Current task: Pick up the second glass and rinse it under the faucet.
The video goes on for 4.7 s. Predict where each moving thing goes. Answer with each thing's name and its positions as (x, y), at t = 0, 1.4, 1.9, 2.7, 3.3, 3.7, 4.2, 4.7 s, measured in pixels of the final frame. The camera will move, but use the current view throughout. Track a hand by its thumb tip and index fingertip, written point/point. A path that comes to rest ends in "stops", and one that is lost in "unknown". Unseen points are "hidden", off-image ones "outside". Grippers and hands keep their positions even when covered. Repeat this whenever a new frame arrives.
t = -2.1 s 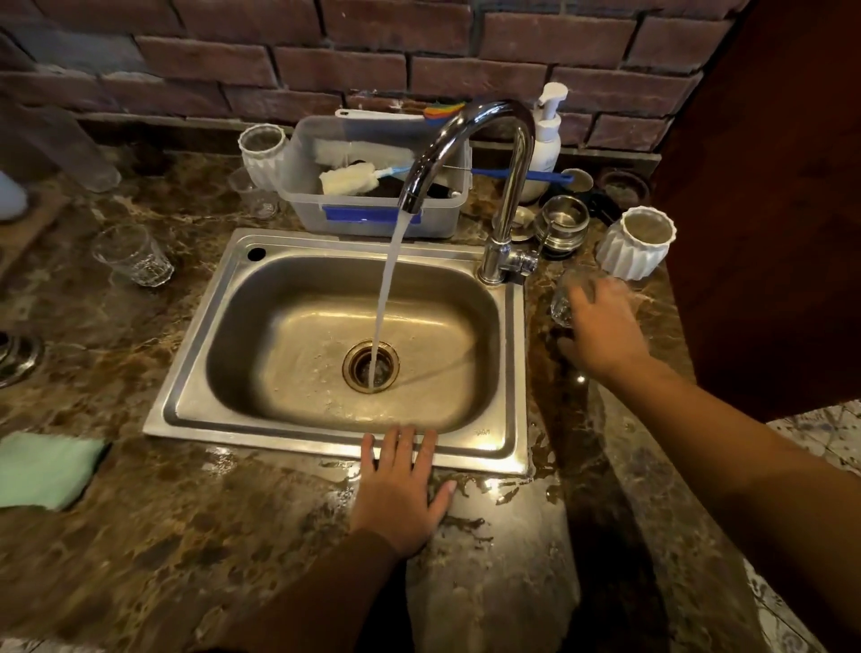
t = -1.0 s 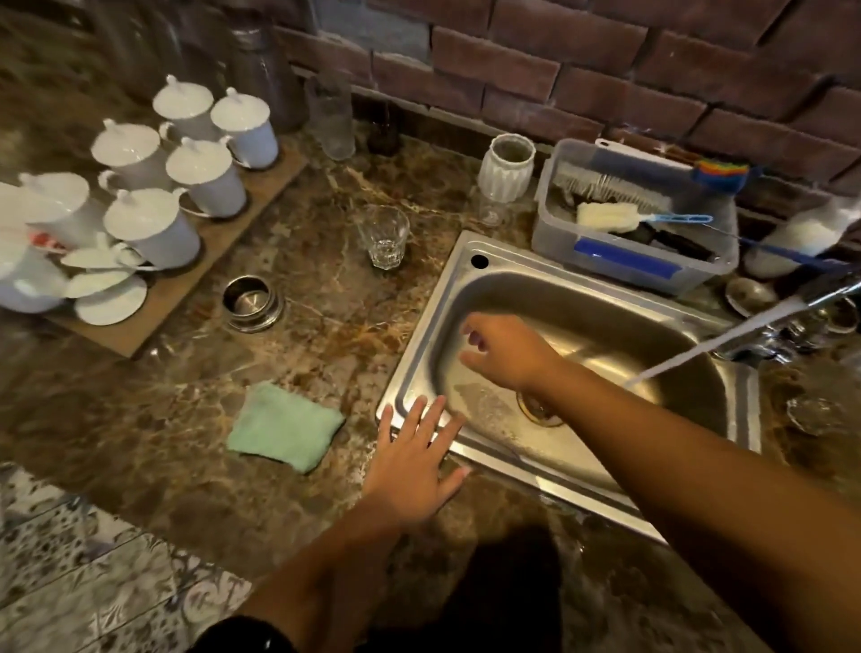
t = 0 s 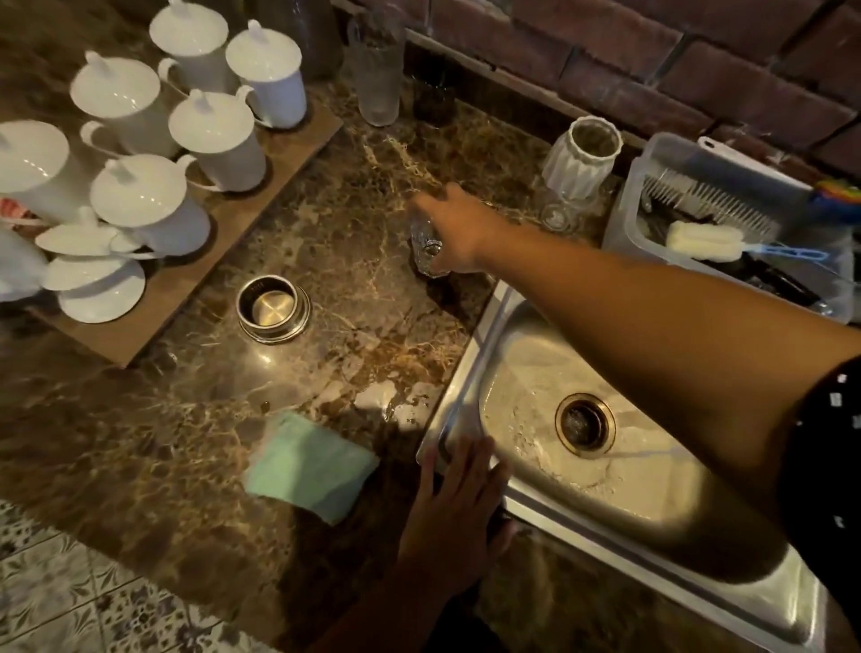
clear faceted drinking glass: (430, 242) (795, 489) (794, 458) (779, 443) (796, 453) (774, 450) (813, 439) (773, 441)
left hand: (511, 526)/(496, 468) (809, 559)/(819, 478) (826, 508)/(790, 429) (763, 410)/(781, 425) (783, 406)/(777, 432) (782, 408)/(765, 441) (823, 396)/(803, 408) (773, 407)/(755, 421)
right hand: (430, 268)/(416, 205) (806, 544)/(819, 439) (855, 482)/outside (817, 477)/(855, 424) (833, 476)/outside (847, 472)/(811, 455) (837, 453)/(785, 438) (789, 469)/(765, 469)

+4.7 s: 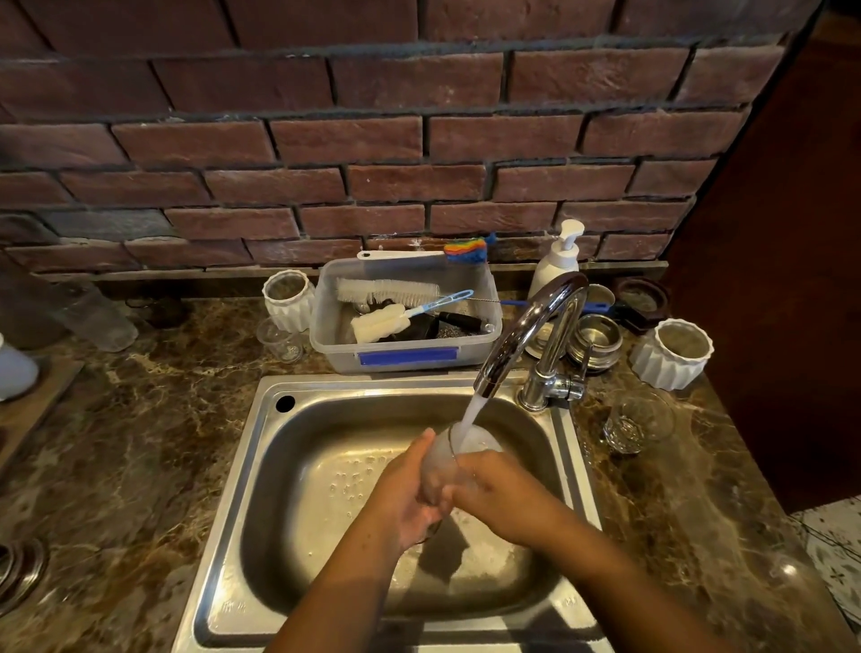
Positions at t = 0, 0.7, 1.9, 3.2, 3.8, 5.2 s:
clear faceted drinking glass: (456, 460) (458, 453) (459, 449) (462, 450) (452, 447) (450, 441)
left hand: (436, 435)/(453, 447) (427, 435)/(445, 440) (426, 434)/(444, 432) stops
right hand: (442, 486)/(434, 494) (430, 460)/(423, 478) (433, 449)/(421, 470) (433, 450)/(419, 478) (424, 458)/(419, 473) (433, 441)/(418, 461)

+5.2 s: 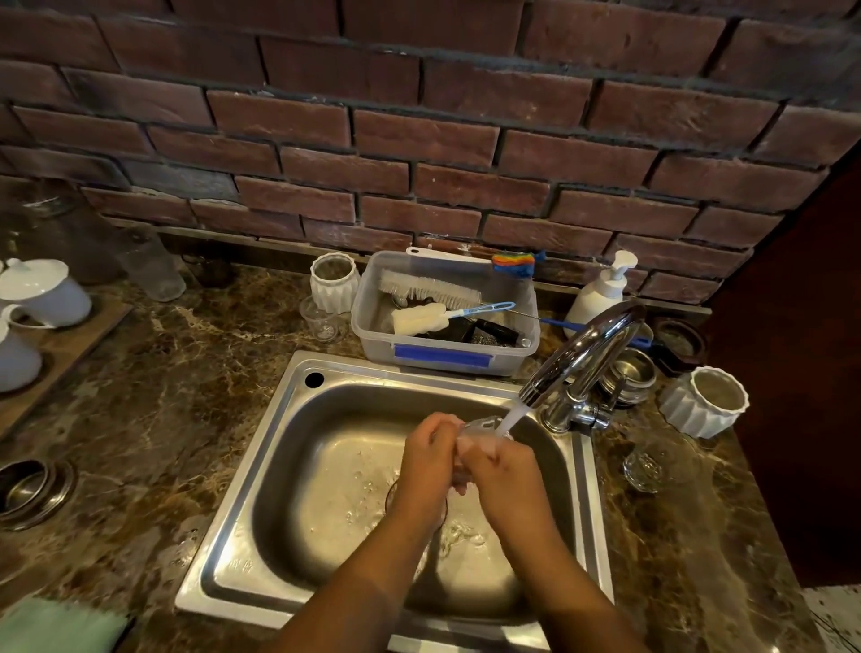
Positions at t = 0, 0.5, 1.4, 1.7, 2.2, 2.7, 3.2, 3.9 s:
clear faceted drinking glass: (479, 444) (469, 449) (469, 462) (469, 449) (476, 457) (479, 471) (466, 464) (464, 462)
left hand: (453, 424)/(470, 431) (452, 425)/(469, 440) (453, 429)/(469, 435) (464, 414)/(485, 444) (461, 414)/(518, 446) (462, 431)/(508, 463) (468, 425)/(490, 446) (448, 429)/(494, 444)
right hand: (464, 440)/(448, 457) (451, 472)/(436, 475) (465, 442)/(449, 448) (462, 466)/(446, 464) (477, 395)/(481, 417) (481, 413)/(479, 429) (457, 422)/(462, 420) (453, 425)/(464, 438)

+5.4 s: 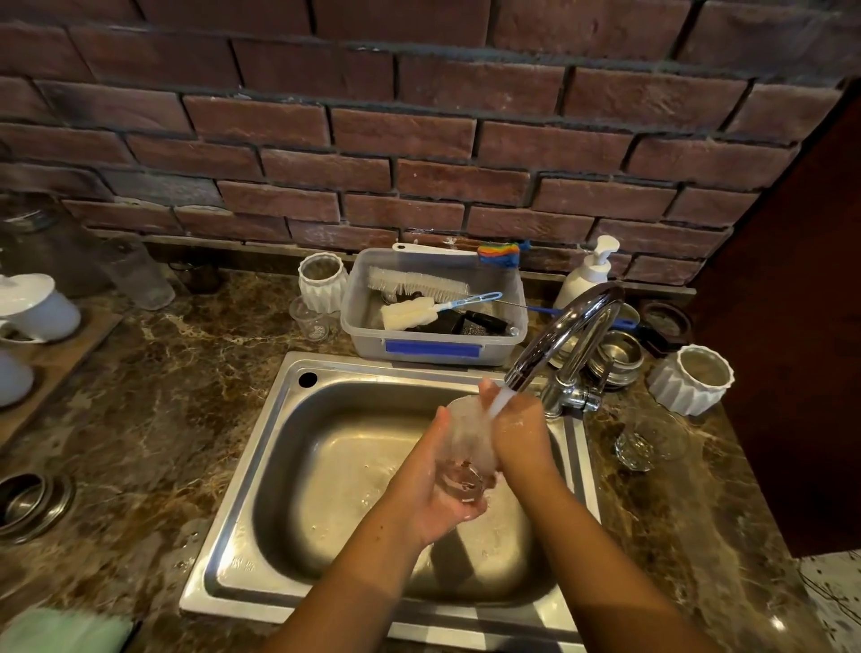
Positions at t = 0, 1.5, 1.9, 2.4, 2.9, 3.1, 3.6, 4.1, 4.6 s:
left hand: (452, 409)/(485, 442) (472, 400)/(495, 422) (465, 419)/(494, 441) (453, 408)/(489, 422) (450, 423)/(472, 434) (438, 417)/(465, 428) (468, 436)/(498, 449) (433, 414)/(467, 428) (443, 409)/(476, 406)
right hand: (477, 378)/(473, 400) (473, 386)/(472, 410) (464, 405)/(473, 432) (452, 405)/(467, 418) (476, 389)/(468, 412) (438, 444)/(436, 443) (440, 476)/(473, 412) (438, 478)/(476, 416) (451, 483)/(483, 415)

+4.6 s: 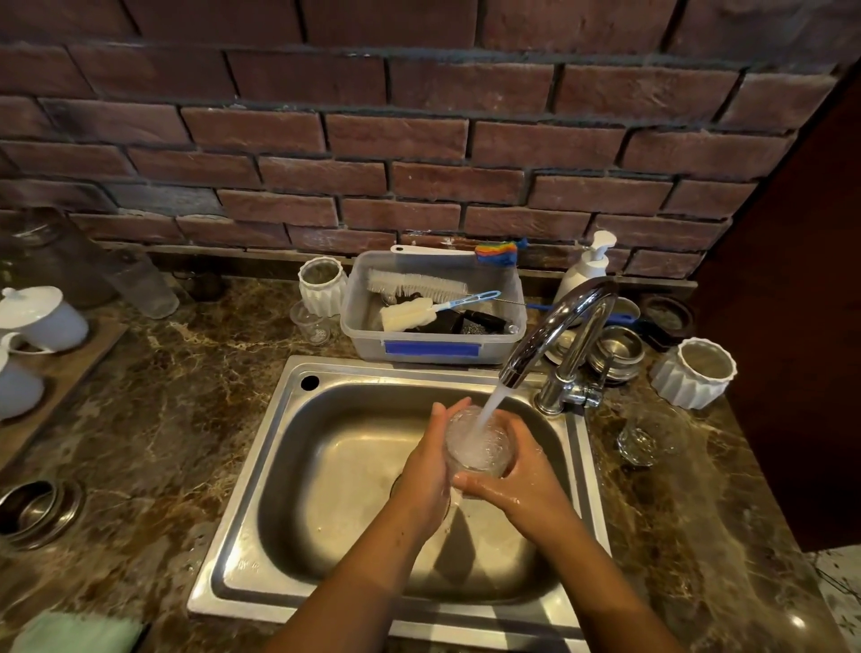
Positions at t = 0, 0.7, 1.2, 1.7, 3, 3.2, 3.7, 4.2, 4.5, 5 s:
clear faceted drinking glass: (478, 448) (489, 431) (480, 432) (464, 476) (462, 548) (466, 557) (502, 583) (557, 581) (625, 593) (684, 547)
left hand: (442, 408)/(474, 404) (459, 408)/(482, 402) (452, 405)/(479, 403) (440, 409)/(452, 399) (440, 513)/(465, 530) (463, 550)/(471, 551) (487, 580)/(496, 575) (554, 600)/(543, 566) outside/(534, 585) outside/(529, 590)
right hand: (449, 481)/(481, 413) (464, 473)/(487, 410) (455, 476)/(478, 409) (464, 453)/(465, 426) (450, 492)/(445, 508) (459, 503)/(460, 525) (498, 535)/(476, 503) (560, 593)/(527, 522) (624, 607)/(593, 524) (674, 575)/(653, 498)

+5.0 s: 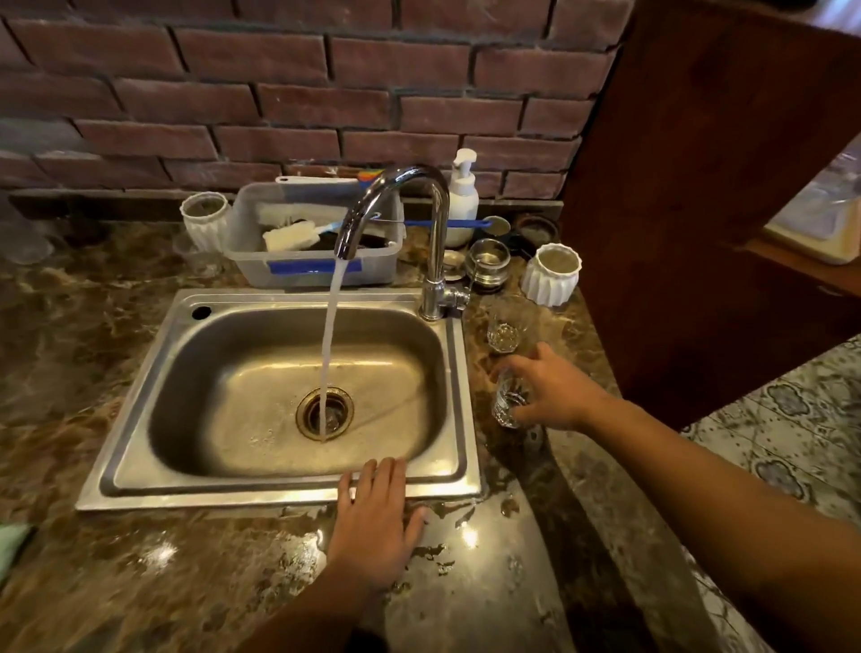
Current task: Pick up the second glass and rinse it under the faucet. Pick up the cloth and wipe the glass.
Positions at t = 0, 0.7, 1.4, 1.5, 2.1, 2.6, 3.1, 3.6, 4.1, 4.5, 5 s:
light green cloth: (9, 548) (9, 548) (9, 548) (9, 548) (9, 548) (9, 548) (9, 548) (9, 548) (9, 548) (48, 551) (44, 560)
left hand: (424, 497)/(402, 454) (426, 499)/(399, 460) (424, 508)/(397, 487) (424, 507)/(396, 483) (424, 518)/(397, 472) (422, 522)/(396, 474) (424, 511)/(399, 476) (362, 517)/(355, 465) (41, 569)/(38, 504) outside outside
right hand: (506, 415)/(496, 363) (513, 403)/(502, 351) (432, 297)/(472, 271) (445, 280)/(482, 271) (450, 293)/(479, 269) (453, 293)/(473, 264) (437, 309)/(469, 283) (366, 452)/(372, 416) (114, 523)/(129, 508) outside outside

